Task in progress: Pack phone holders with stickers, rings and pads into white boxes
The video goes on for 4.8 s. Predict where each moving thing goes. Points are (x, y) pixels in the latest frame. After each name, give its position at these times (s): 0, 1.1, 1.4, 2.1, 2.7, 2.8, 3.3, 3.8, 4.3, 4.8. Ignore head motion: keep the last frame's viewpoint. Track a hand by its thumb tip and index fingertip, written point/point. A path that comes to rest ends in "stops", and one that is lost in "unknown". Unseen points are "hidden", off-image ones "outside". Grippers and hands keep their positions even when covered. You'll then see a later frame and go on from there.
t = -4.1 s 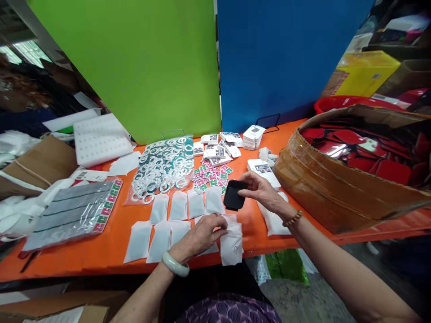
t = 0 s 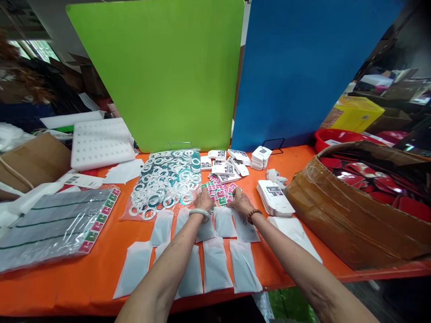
bunch of pink and green stickers: (221, 196) (221, 194) (221, 194) (219, 217) (236, 290) (241, 305) (238, 321) (222, 287) (219, 268) (207, 268)

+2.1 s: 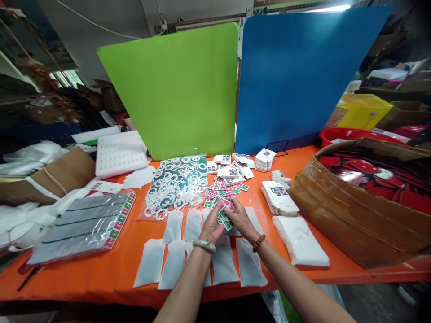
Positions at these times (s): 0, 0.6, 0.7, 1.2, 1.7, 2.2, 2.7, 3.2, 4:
bunch of pink and green stickers: (224, 215) (242, 282) (246, 295) (244, 310) (228, 278) (224, 260) (213, 261) (212, 260) (195, 269)
left hand: (221, 197)/(226, 199) (245, 263)/(247, 254) (253, 281)/(252, 264) (255, 295)/(255, 277) (233, 262)/(237, 261) (233, 251)/(233, 250) (223, 248)/(222, 248) (220, 250)/(218, 246) (202, 254)/(202, 248)
right hand: (224, 209)/(224, 201) (254, 256)/(252, 254) (258, 273)/(258, 270) (256, 283)/(258, 283) (254, 217)/(260, 221) (237, 223)/(240, 224) (232, 217)/(238, 219) (223, 224)/(226, 222) (209, 222)/(211, 218)

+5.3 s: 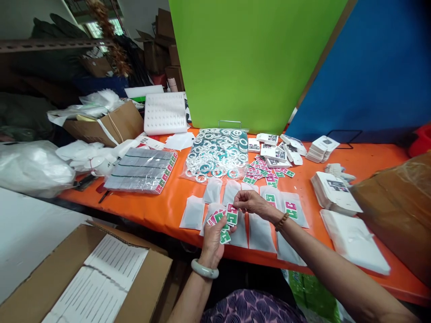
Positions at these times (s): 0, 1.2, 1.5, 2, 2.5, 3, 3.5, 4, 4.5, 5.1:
bunch of pink and green stickers: (223, 224) (209, 232) (205, 236) (199, 238) (194, 248) (204, 251) (209, 256) (221, 254) (227, 251) (239, 248)
pink and green sticker: (232, 214) (232, 196) stops
pink and green sticker: hidden hidden hidden (200, 218) (194, 212) stops
pink and green sticker: hidden hidden hidden hidden hidden (208, 233) (215, 221) stops
pink and green sticker: hidden hidden hidden hidden hidden hidden hidden (228, 247) (238, 228) (240, 224)
left hand: (229, 215)/(224, 210) (214, 222)/(212, 219) (206, 224)/(207, 222) (199, 224)/(202, 223) (197, 234)/(198, 235) (207, 234)/(209, 235) (208, 240)/(209, 236) (229, 240)/(225, 238) (231, 241)/(230, 237) (246, 236)/(244, 235)
right hand: (233, 206)/(236, 206) (216, 191)/(220, 193) (214, 189)/(214, 185) (199, 214)/(203, 212) (196, 206)/(195, 206) (200, 223)/(202, 219) (214, 213)/(214, 210) (222, 235)/(225, 234) (240, 219)/(242, 220) (256, 231)/(263, 231)

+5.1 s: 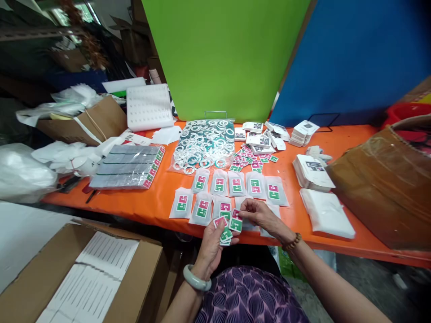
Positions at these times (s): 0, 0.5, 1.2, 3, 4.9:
bunch of pink and green stickers: (223, 231) (227, 231) (241, 234) (241, 158) (244, 160)
pink and green sticker: (236, 221) (246, 212) stops
pink and green sticker: hidden hidden (253, 224) (270, 222) (270, 222)
bunch of teal and white rings: hidden hidden hidden (205, 156) (192, 162)
left hand: (227, 219)/(228, 219) (236, 220)/(234, 221) (249, 224)/(248, 227) (246, 142)/(244, 144) (188, 168)/(185, 168)
right hand: (238, 213)/(244, 213) (250, 205)/(252, 206) (259, 214)/(264, 218) (283, 211)/(281, 213) (188, 160)/(190, 157)

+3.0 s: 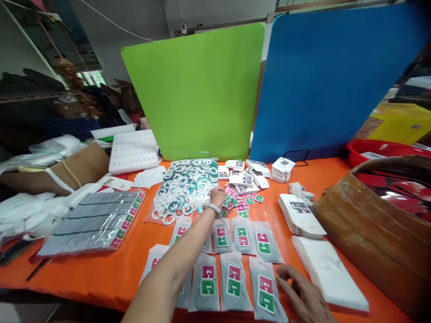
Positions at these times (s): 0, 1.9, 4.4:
bunch of teal and white rings: (188, 203) (176, 208) (177, 219)
left hand: (229, 185)/(228, 187) (170, 217)/(168, 216) unknown
right hand: (279, 277)/(277, 279) (171, 207)/(174, 202) (177, 219)/(177, 216)

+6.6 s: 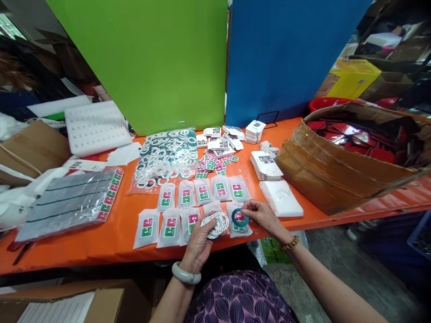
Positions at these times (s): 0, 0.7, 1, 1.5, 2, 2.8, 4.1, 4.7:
bunch of teal and white rings: (215, 224) (214, 234) (198, 244) (190, 249) (173, 266) (160, 273) (151, 285) (154, 258)
teal and white ring: hidden (221, 228) (216, 220) hidden hidden (204, 230) stops
teal and white ring: hidden hidden hidden hidden (191, 229) hidden hidden (184, 236)
teal and white ring: hidden hidden hidden hidden hidden (171, 255) (166, 234) (166, 234)
left hand: (219, 218)/(215, 213) (219, 225)/(213, 220) (202, 232)/(201, 229) (192, 239)/(191, 234) (176, 252)/(177, 249) (162, 257)/(167, 252) (144, 273)/(149, 267) (151, 245)/(154, 242)
right hand: (240, 211)/(244, 213) (221, 222)/(226, 222) (217, 215)/(221, 218) (202, 228)/(206, 230) (191, 225)/(197, 226) (165, 249)/(175, 248) (144, 229)/(146, 229) (152, 242)/(164, 235)

